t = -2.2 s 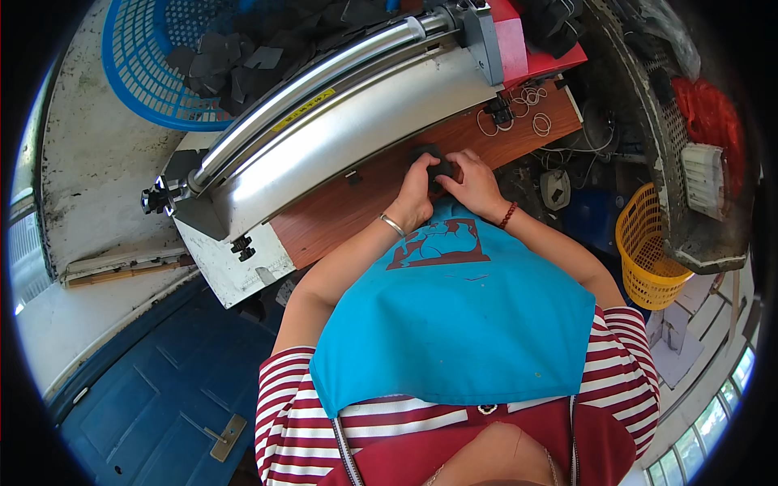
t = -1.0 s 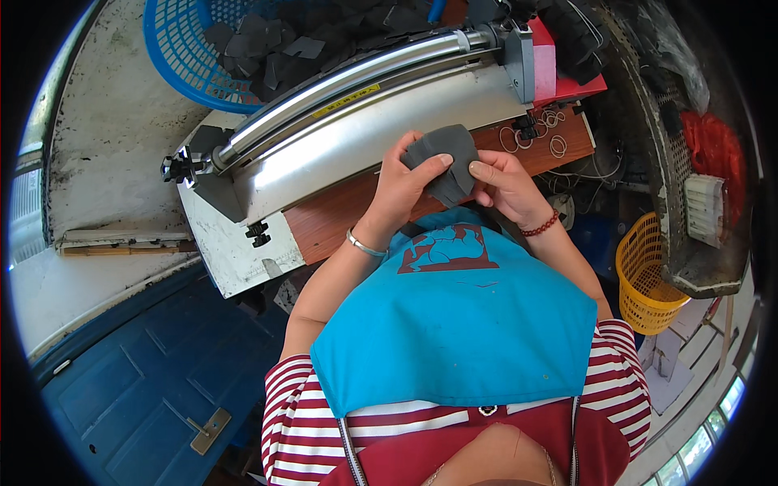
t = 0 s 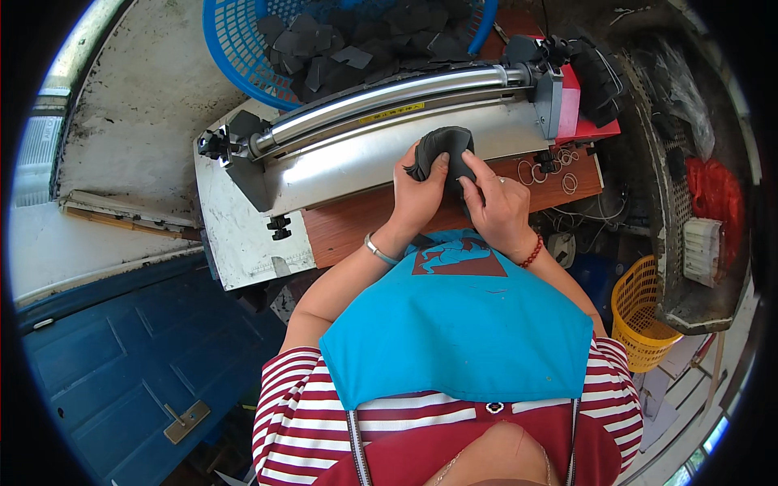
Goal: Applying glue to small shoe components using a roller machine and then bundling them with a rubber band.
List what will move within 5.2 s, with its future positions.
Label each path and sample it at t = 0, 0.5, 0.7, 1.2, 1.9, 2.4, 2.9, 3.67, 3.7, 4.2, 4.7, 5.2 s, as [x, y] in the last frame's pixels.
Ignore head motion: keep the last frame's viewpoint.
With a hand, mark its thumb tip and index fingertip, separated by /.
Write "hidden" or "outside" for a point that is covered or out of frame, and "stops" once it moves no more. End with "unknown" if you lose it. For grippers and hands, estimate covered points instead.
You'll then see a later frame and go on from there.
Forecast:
stack of dark grey shoe pieces: [442, 156] [416, 155] [407, 155] [390, 153] [369, 159] [362, 157] [351, 155] [336, 150] [335, 151] [347, 149] [347, 147] [360, 145]
left hand: [447, 154]/[449, 143] [419, 158]/[424, 144] [413, 158]/[416, 145] [387, 161]/[393, 145] [372, 158]/[378, 147] [363, 159]/[364, 142] [354, 158]/[344, 138] [340, 155]/[338, 136] [337, 156]/[336, 137] [340, 154]/[339, 136] [348, 151]/[347, 138] [359, 149]/[360, 134]
right hand: [465, 183]/[467, 155] [453, 167]/[457, 148] [447, 163]/[452, 148] [434, 146]/[435, 152] [420, 152]/[425, 158] [412, 158]/[418, 156] [404, 157]/[405, 167] [404, 150]/[417, 159] [406, 147]/[419, 160] [402, 129]/[416, 140] [422, 129]/[437, 147] [401, 140]/[410, 156]

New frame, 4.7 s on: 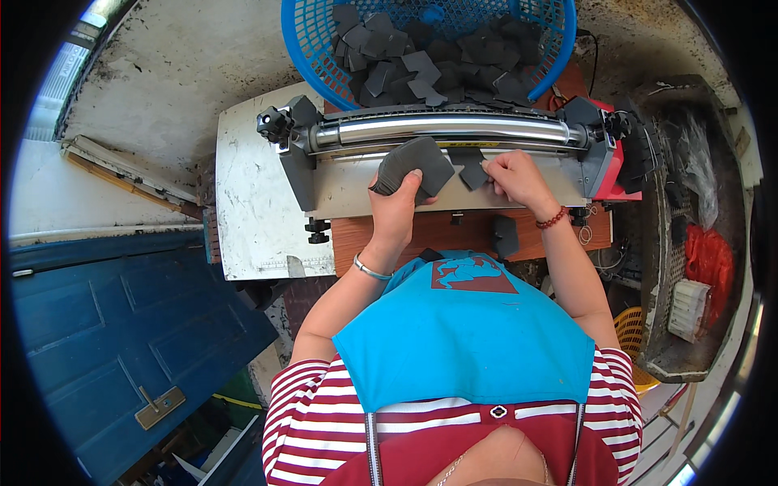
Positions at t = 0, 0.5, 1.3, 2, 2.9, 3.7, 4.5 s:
stack of dark grey shoe pieces: [413, 166] [426, 167] [426, 167] [428, 166] [430, 168] [429, 170] [412, 171]
left hand: [415, 171]/[414, 157] [426, 172]/[429, 157] [429, 173]/[427, 158] [431, 174]/[429, 158] [430, 169]/[426, 151] [434, 172]/[437, 158] [428, 172]/[429, 156]
right hand: [482, 165]/[491, 185] [466, 172]/[469, 190] [466, 169]/[472, 186] [467, 170]/[471, 184] [473, 159]/[479, 178] [468, 173]/[474, 189] [476, 175]/[488, 194]

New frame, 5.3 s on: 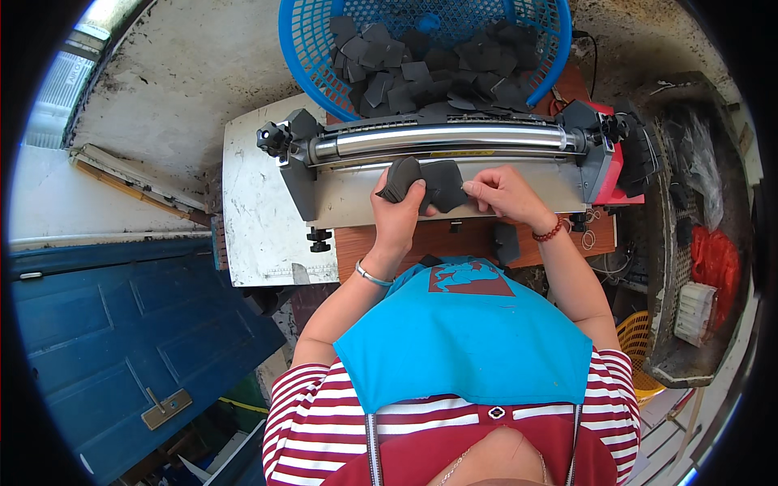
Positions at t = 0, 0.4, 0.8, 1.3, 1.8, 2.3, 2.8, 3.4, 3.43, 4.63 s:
stack of dark grey shoe pieces: [402, 179] [401, 179] [408, 182] [405, 183] [446, 222] [451, 219] [448, 218] [447, 222] [448, 222] hidden
notched dark grey shoe piece: [445, 183] [444, 185] [446, 189] [458, 193] [464, 172] hidden hidden hidden hidden hidden
left hand: [420, 181]/[415, 166] [420, 182]/[415, 167] [427, 186]/[419, 167] [421, 186]/[410, 163] [442, 227]/[455, 201] stops
right hand: [468, 183]/[476, 202] [462, 193]/[468, 200] [457, 199]/[467, 203] [474, 196]/[486, 202] [486, 169]/[493, 180] [481, 182]/[491, 190] [470, 118]/[471, 108] [472, 120]/[458, 112] [472, 120]/[458, 112] [476, 90]/[480, 95]

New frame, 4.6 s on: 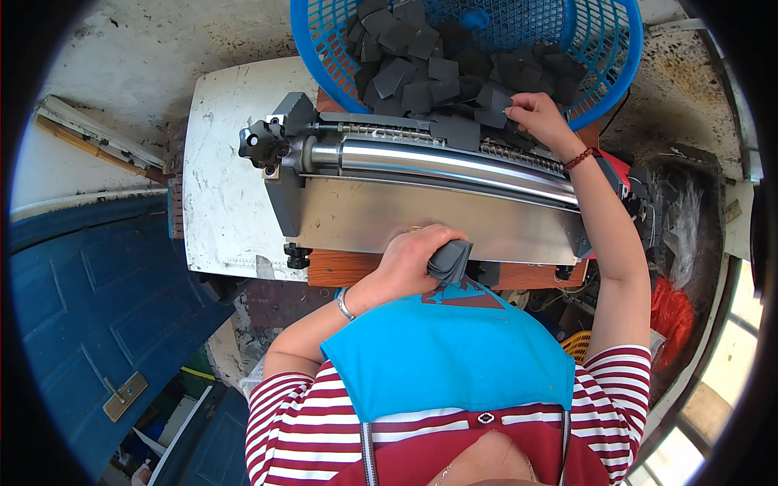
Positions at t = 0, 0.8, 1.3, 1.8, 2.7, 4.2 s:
stack of dark grey shoe pieces: hidden [436, 231] [419, 212] [447, 208] [450, 210] [451, 226]
notched dark grey shoe piece: [492, 104] [485, 197] hidden hidden hidden hidden
right hand: [506, 112]/[507, 117] [501, 220]/[502, 211] [493, 232]/[486, 242] [465, 233]/[465, 236] [474, 226]/[470, 237] [484, 225]/[478, 246]

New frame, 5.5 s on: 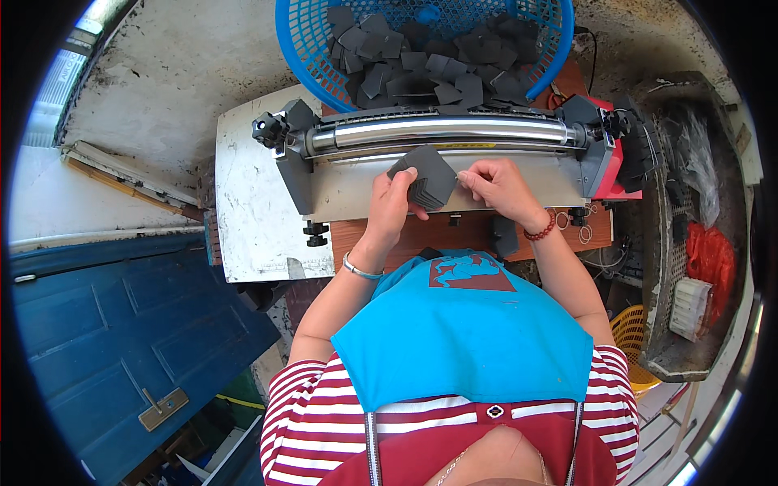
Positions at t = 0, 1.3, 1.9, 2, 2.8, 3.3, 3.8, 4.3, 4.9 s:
stack of dark grey shoe pieces: [425, 177] [433, 178] [420, 177] [424, 177] [434, 175] [435, 177] [421, 178] [439, 188] [440, 180]
left hand: [411, 170]/[429, 170] [418, 171]/[433, 177] [407, 168]/[414, 170] [410, 167]/[416, 169] [413, 167]/[427, 174] [414, 169]/[423, 187] [405, 169]/[417, 181] [421, 176]/[428, 191] [420, 175]/[430, 193]
right hand: [461, 172]/[471, 192] [461, 175]/[470, 196] [476, 173]/[487, 190] [474, 168]/[486, 184] [458, 169]/[468, 191] [463, 163]/[475, 184] [471, 175]/[481, 190] [483, 176]/[492, 190] [462, 180]/[466, 193]

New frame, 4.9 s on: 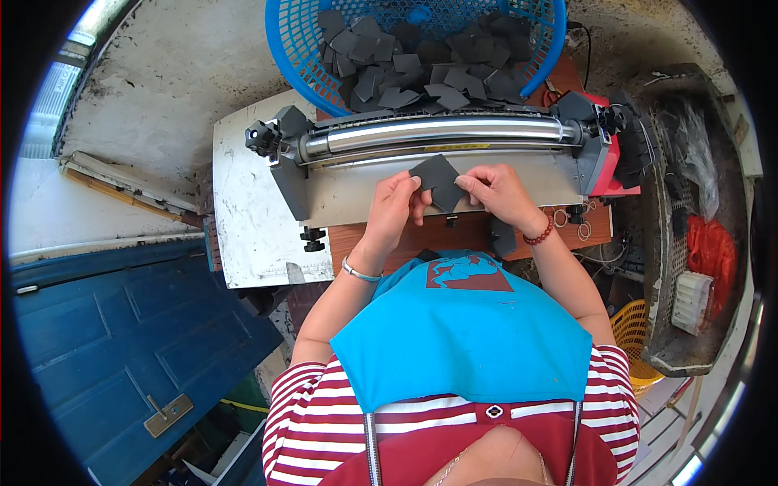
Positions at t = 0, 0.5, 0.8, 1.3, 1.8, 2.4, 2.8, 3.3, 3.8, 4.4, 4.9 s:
stack of dark grey shoe pieces: [502, 234] [502, 234] [502, 234] [502, 234] [502, 234] [499, 230] [494, 229] [514, 243] [514, 213] [467, 185] [442, 183]
left hand: [415, 178]/[425, 195] [408, 174]/[419, 193] [415, 179]/[432, 176] [443, 202]/[455, 197] [478, 251]/[482, 245] [486, 240]/[477, 239] [487, 237]/[480, 241] [508, 242]/[505, 240] [513, 213]/[504, 203] [465, 179]/[472, 171] [434, 179]/[445, 170]
right hand: [458, 180]/[463, 193] [466, 156]/[474, 177] [467, 173]/[475, 190] [489, 171]/[490, 187] [524, 220]/[523, 227] [502, 241]/[513, 232] [498, 240]/[507, 234] [523, 247]/[517, 241] [527, 222]/[517, 213] [501, 201]/[504, 189] [482, 185]/[481, 193]

